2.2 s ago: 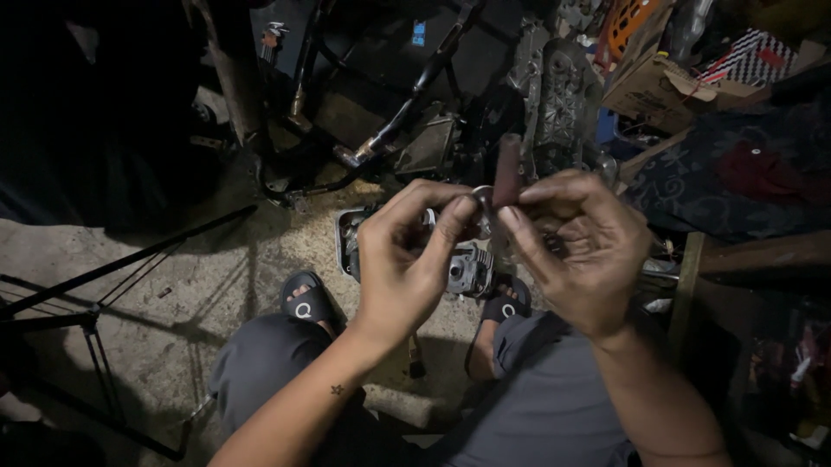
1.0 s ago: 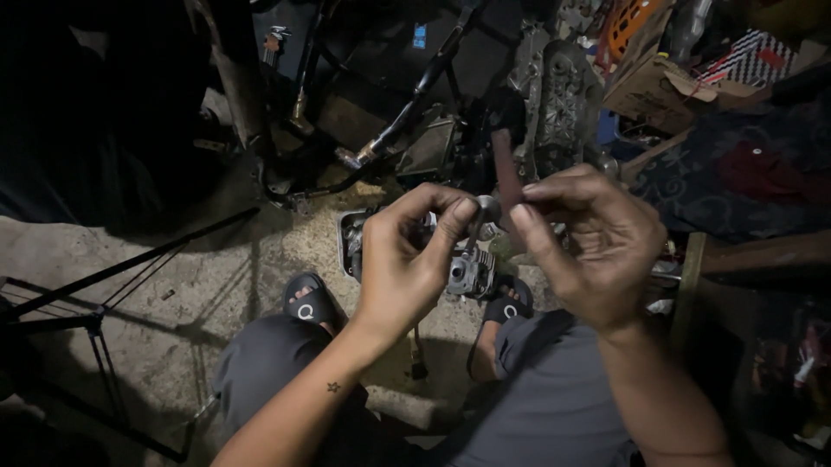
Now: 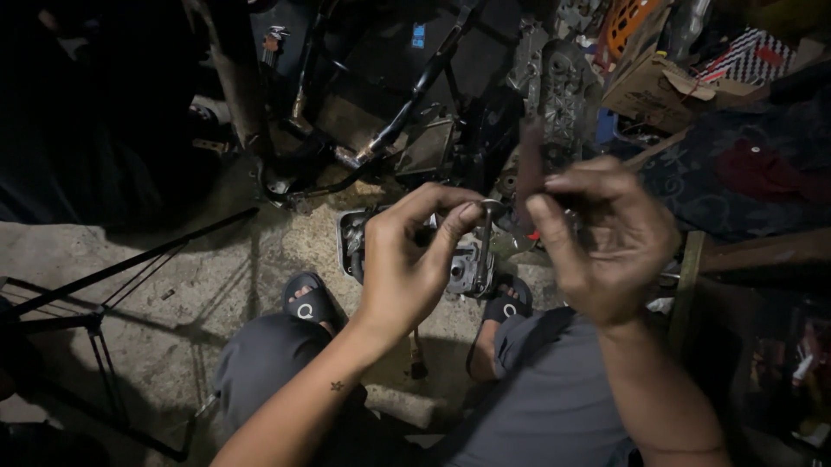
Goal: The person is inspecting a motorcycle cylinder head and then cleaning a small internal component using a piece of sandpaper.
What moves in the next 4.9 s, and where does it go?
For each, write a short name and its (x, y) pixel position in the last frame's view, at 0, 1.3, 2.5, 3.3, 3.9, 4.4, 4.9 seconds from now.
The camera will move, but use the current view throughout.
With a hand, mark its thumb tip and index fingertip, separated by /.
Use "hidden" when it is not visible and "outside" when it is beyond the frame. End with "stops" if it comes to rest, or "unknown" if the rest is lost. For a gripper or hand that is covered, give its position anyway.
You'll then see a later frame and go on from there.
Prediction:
metal engine valve: (488, 221) (486, 207) (481, 207) (468, 210) (468, 203) (476, 212) (481, 209)
folded reddish-brown sandpaper strip: (530, 171) (485, 254) (488, 226) (550, 166) (512, 218) (524, 227) (533, 187)
left hand: (476, 208)/(483, 208) (465, 216)/(471, 196) (469, 219)/(472, 193) (451, 197)/(463, 182) (467, 212)/(467, 166) (473, 223)/(468, 174) (475, 220)/(469, 195)
right hand: (538, 195)/(552, 188) (508, 253)/(504, 241) (516, 221)/(512, 222) (554, 170)/(569, 168) (501, 205)/(519, 186) (550, 236)/(532, 224) (524, 209)/(548, 175)

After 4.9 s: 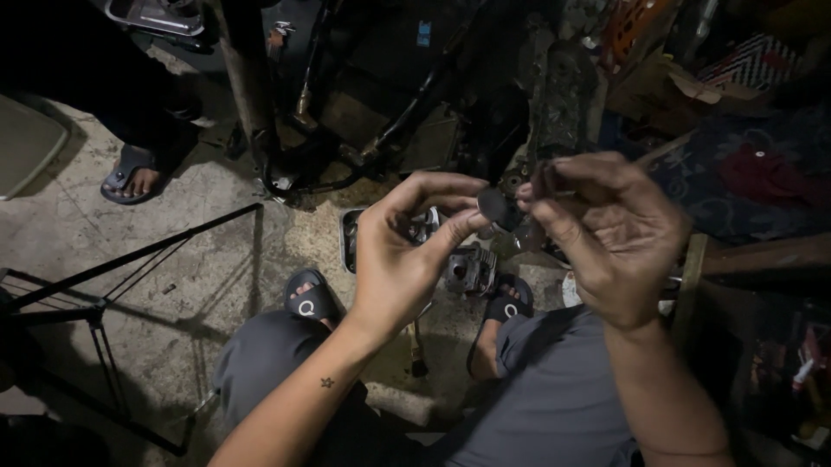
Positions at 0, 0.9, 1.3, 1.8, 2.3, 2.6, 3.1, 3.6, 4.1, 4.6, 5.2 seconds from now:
folded reddish-brown sandpaper strip: (544, 184) (549, 208) (563, 205) (561, 206) (561, 207) (559, 206) (558, 211) (559, 219) (547, 222) stops
left hand: (486, 216)/(480, 190) (501, 229)/(488, 191) (481, 212)/(490, 194) (490, 214)/(490, 199) (495, 215)/(490, 201) (496, 217)/(489, 199) (495, 219)/(484, 198) (492, 213)/(485, 199) (483, 206)/(488, 194) (494, 217)/(494, 197) (495, 220)/(494, 203)
right hand: (535, 206)/(559, 172) (527, 218)/(524, 193) (537, 209)/(532, 190) (532, 206)/(528, 192) (529, 206)/(524, 193) (530, 203)/(522, 194) (517, 213)/(519, 195) (506, 223)/(521, 197) (505, 224)/(527, 202) (509, 222)/(532, 199) (497, 229)/(517, 197)

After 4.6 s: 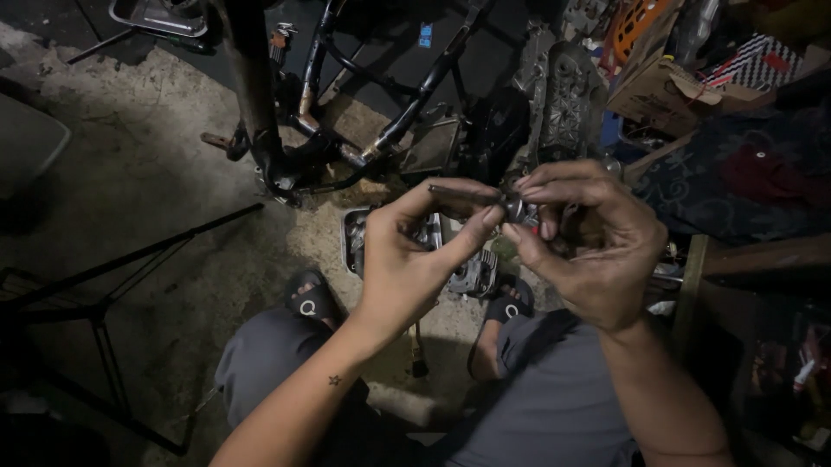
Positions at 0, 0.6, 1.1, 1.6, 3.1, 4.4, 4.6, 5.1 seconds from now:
metal engine valve: (491, 198) (488, 208) (456, 204) (503, 210) (500, 214) (497, 217) (493, 212) (492, 211)
folded reddish-brown sandpaper strip: (549, 221) (544, 221) (545, 225) (524, 214) (565, 218) (592, 198) (566, 187) (545, 210)
left hand: (496, 216)/(495, 196) (497, 219)/(496, 202) (472, 207)/(472, 195) (504, 223)/(499, 198) (480, 216)/(493, 199) (481, 216)/(495, 204) (480, 215)/(493, 203) (469, 215)/(492, 202)
right hand: (511, 222)/(534, 199) (499, 227)/(518, 196) (508, 224)/(528, 201) (501, 232)/(525, 199) (538, 215)/(545, 207) (553, 183)/(562, 183) (559, 191)/(564, 185) (535, 208)/(540, 202)

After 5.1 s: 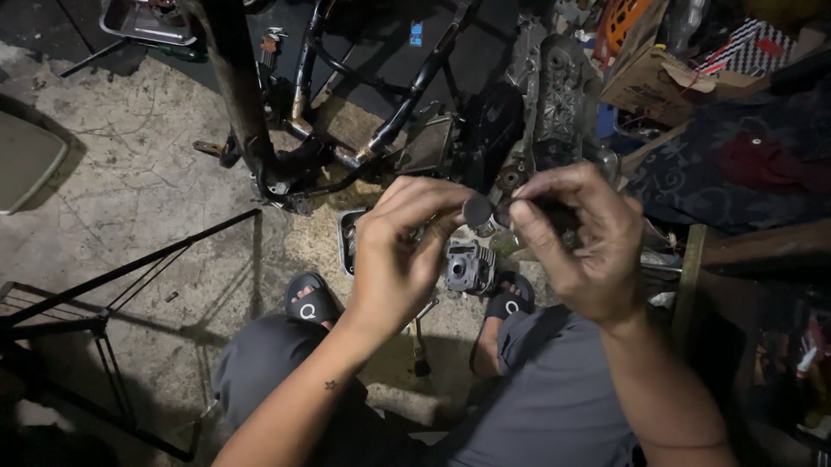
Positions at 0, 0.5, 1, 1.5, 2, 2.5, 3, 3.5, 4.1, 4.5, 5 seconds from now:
metal engine valve: (476, 210) (487, 218) (488, 222) (486, 223) (487, 222) (486, 223) (489, 222) (477, 212) (487, 221) stops
folded reddish-brown sandpaper strip: (530, 208) (537, 215) (541, 225) (535, 234) (531, 237) (534, 231) (532, 218) (538, 194) (526, 218) (535, 228) (536, 224)
left hand: (454, 215)/(476, 201) (458, 221)/(482, 206) (465, 222)/(484, 210) (468, 221)/(486, 207) (470, 223)/(485, 211) (471, 226)/(487, 214) (470, 224)/(487, 215) (462, 214)/(474, 203) (464, 216)/(481, 208) stops
right hand: (519, 206)/(525, 199) (514, 215)/(519, 213) (506, 217)/(514, 213) (509, 220)/(511, 218) (504, 224)/(510, 222) (496, 221)/(504, 218) (505, 222)/(508, 222) (548, 194)/(546, 190) (513, 215)/(525, 213) (502, 224)/(514, 223) (507, 219)/(519, 226)

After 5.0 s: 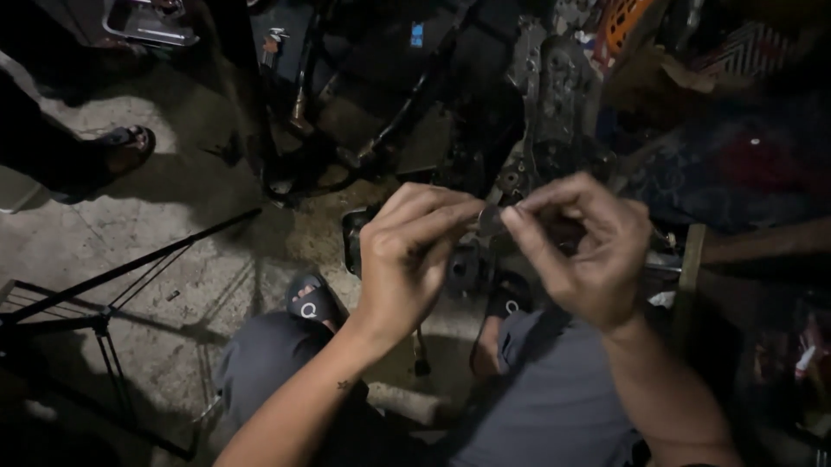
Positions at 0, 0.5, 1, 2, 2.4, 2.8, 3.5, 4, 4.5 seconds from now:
metal engine valve: (490, 221) (488, 222) (486, 224) (476, 207) (485, 214) (495, 219) (495, 219) stops
folded reddish-brown sandpaper strip: (535, 221) (534, 233) (572, 185) (536, 230) (520, 219) (540, 216) (534, 215) (533, 218) (530, 226)
left hand: (464, 216)/(482, 208) (462, 221)/(485, 207) (468, 222)/(487, 208) (451, 212)/(470, 193) (452, 209)/(481, 199) (456, 220)/(488, 206) (462, 222)/(489, 207) (466, 225)/(492, 212) (470, 226)/(497, 212)
right hand: (507, 216)/(519, 222) (505, 215)/(516, 221) (549, 163)/(556, 171) (514, 220)/(521, 206) (507, 215)/(516, 208) (516, 217)/(527, 220) (512, 214)/(521, 218) (504, 215)/(517, 211) (511, 216)/(520, 215)

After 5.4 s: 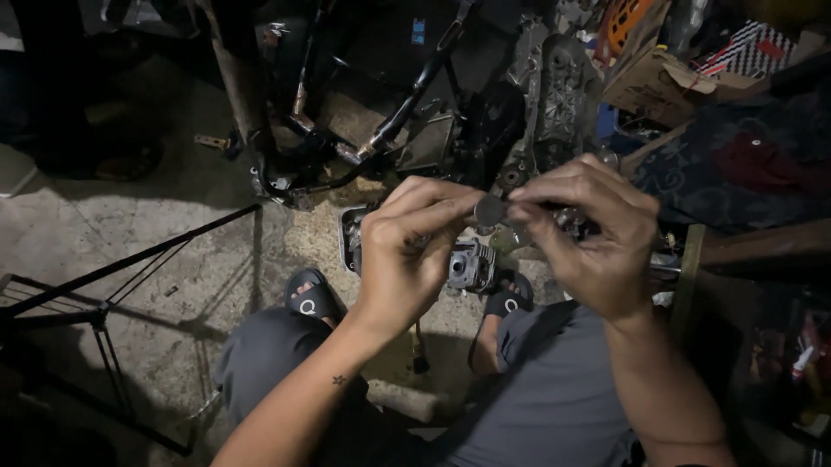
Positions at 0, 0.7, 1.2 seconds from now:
right hand: (510, 206)/(520, 199) (515, 217)/(529, 218) (522, 213)/(530, 221)

